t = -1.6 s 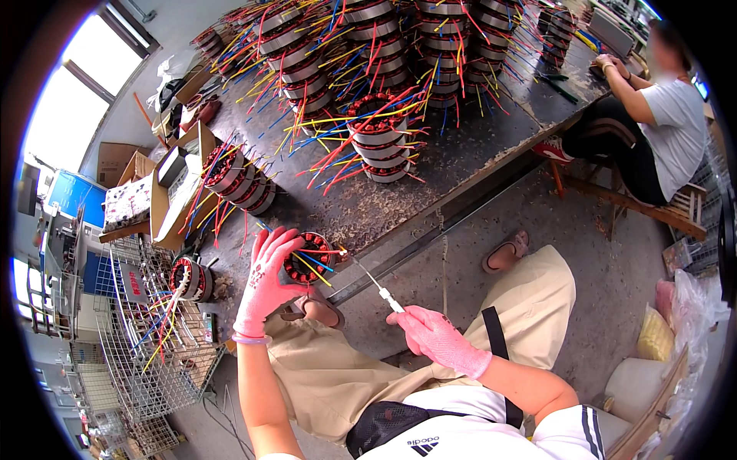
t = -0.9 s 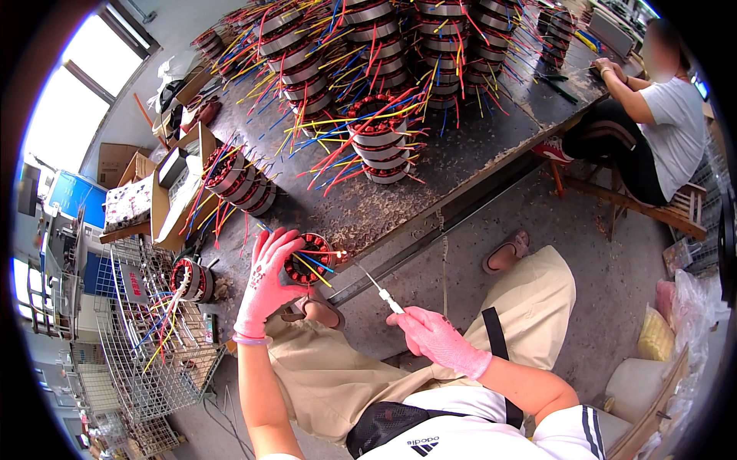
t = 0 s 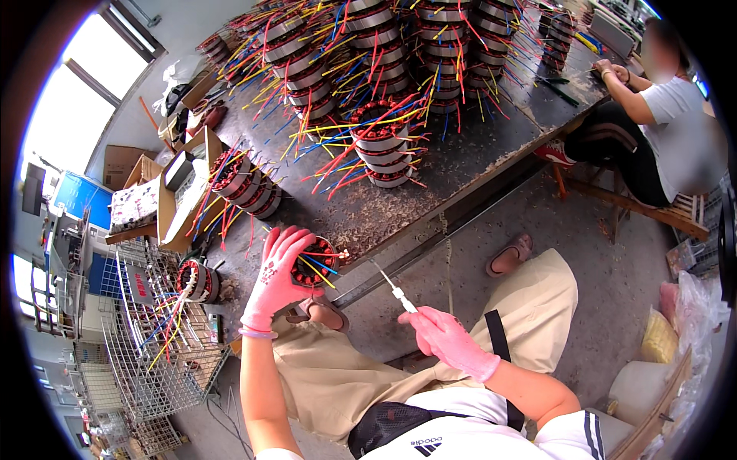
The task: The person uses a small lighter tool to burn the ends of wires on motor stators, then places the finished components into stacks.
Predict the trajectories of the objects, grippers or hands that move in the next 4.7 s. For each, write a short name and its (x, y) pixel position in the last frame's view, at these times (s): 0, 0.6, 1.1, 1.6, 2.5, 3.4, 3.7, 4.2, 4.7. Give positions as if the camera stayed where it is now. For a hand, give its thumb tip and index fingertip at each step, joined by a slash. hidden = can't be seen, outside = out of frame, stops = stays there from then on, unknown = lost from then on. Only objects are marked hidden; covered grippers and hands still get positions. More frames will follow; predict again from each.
white-handled gas torch lighter: (402, 298) (482, 272) (486, 267) (489, 265) (495, 263) (425, 296) stops
motor stator with colored wires: (311, 262) (205, 179) (226, 161) (226, 164) (217, 163) stops
motor stator with colored wires: (379, 125) (379, 125) (379, 125) (379, 125) (379, 125) (289, 260) (293, 261) (298, 257) (299, 259)
left hand: (319, 291)/(313, 237) (224, 195)/(190, 158) (241, 173)/(210, 146) (235, 176)/(210, 146) (371, 155)/(352, 100) (314, 278)/(283, 234) (321, 271)/(283, 233) (319, 244)/(287, 225) (312, 228)/(296, 230)
right hand: (414, 317)/(402, 325) (492, 292)/(471, 299) (498, 285)/(477, 294) (500, 284)/(479, 294) (506, 286)/(482, 290) (442, 314)/(426, 322) stops

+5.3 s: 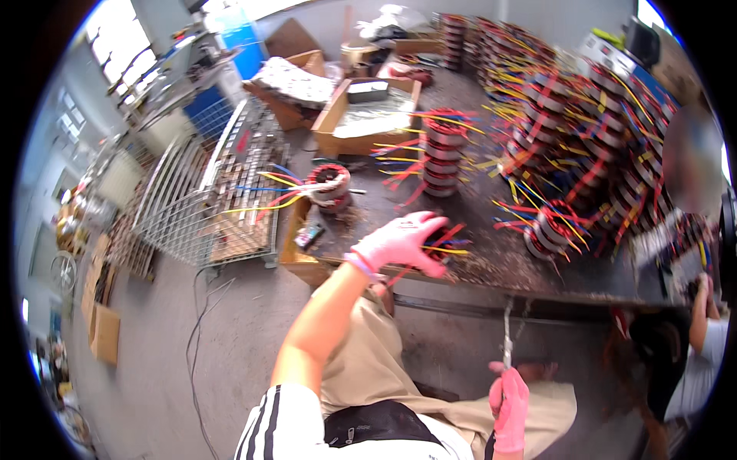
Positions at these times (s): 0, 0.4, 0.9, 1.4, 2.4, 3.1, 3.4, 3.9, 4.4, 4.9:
white-handled gas torch lighter: (508, 351) (476, 349) (465, 349) stops
left hand: (436, 264)/(440, 217) (434, 279)/(447, 230) stops
right hand: (507, 370)/(489, 368) (477, 367)/(463, 365) (468, 368)/(454, 367) stops

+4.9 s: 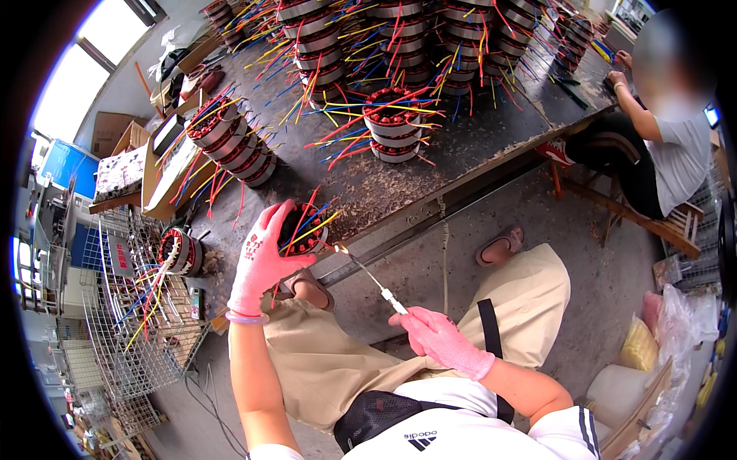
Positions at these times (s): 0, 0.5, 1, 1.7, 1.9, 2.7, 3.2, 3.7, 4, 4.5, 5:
white-handled gas torch lighter: (391, 299) (391, 299) (391, 300) (397, 296) (402, 291) (446, 257) (445, 260) (447, 261) (439, 262) (403, 293) (393, 295)
motor stator with colored wires: (299, 231) (299, 231) (299, 232) (301, 231) (306, 233) (270, 251) (270, 274) (262, 307) (276, 262) (295, 242) (297, 239)
left hand: (311, 259)/(290, 202) (309, 258)/(290, 201) (309, 259)/(290, 202) (310, 258)/(300, 204) (315, 254)/(300, 203) (215, 271)/(280, 203) (198, 293)/(314, 221) (187, 328)/(322, 249) (279, 302)/(297, 218) (306, 270)/(300, 210) (303, 270)/(296, 209)
right hand: (404, 319)/(393, 328) (404, 318)/(393, 328) (404, 319)/(393, 328) (409, 316)/(396, 324) (415, 312)/(400, 317) (460, 275)/(444, 288) (461, 278)/(444, 288) (460, 278)/(444, 290) (456, 285)/(439, 292) (415, 312)/(403, 316) (406, 313)/(392, 318)

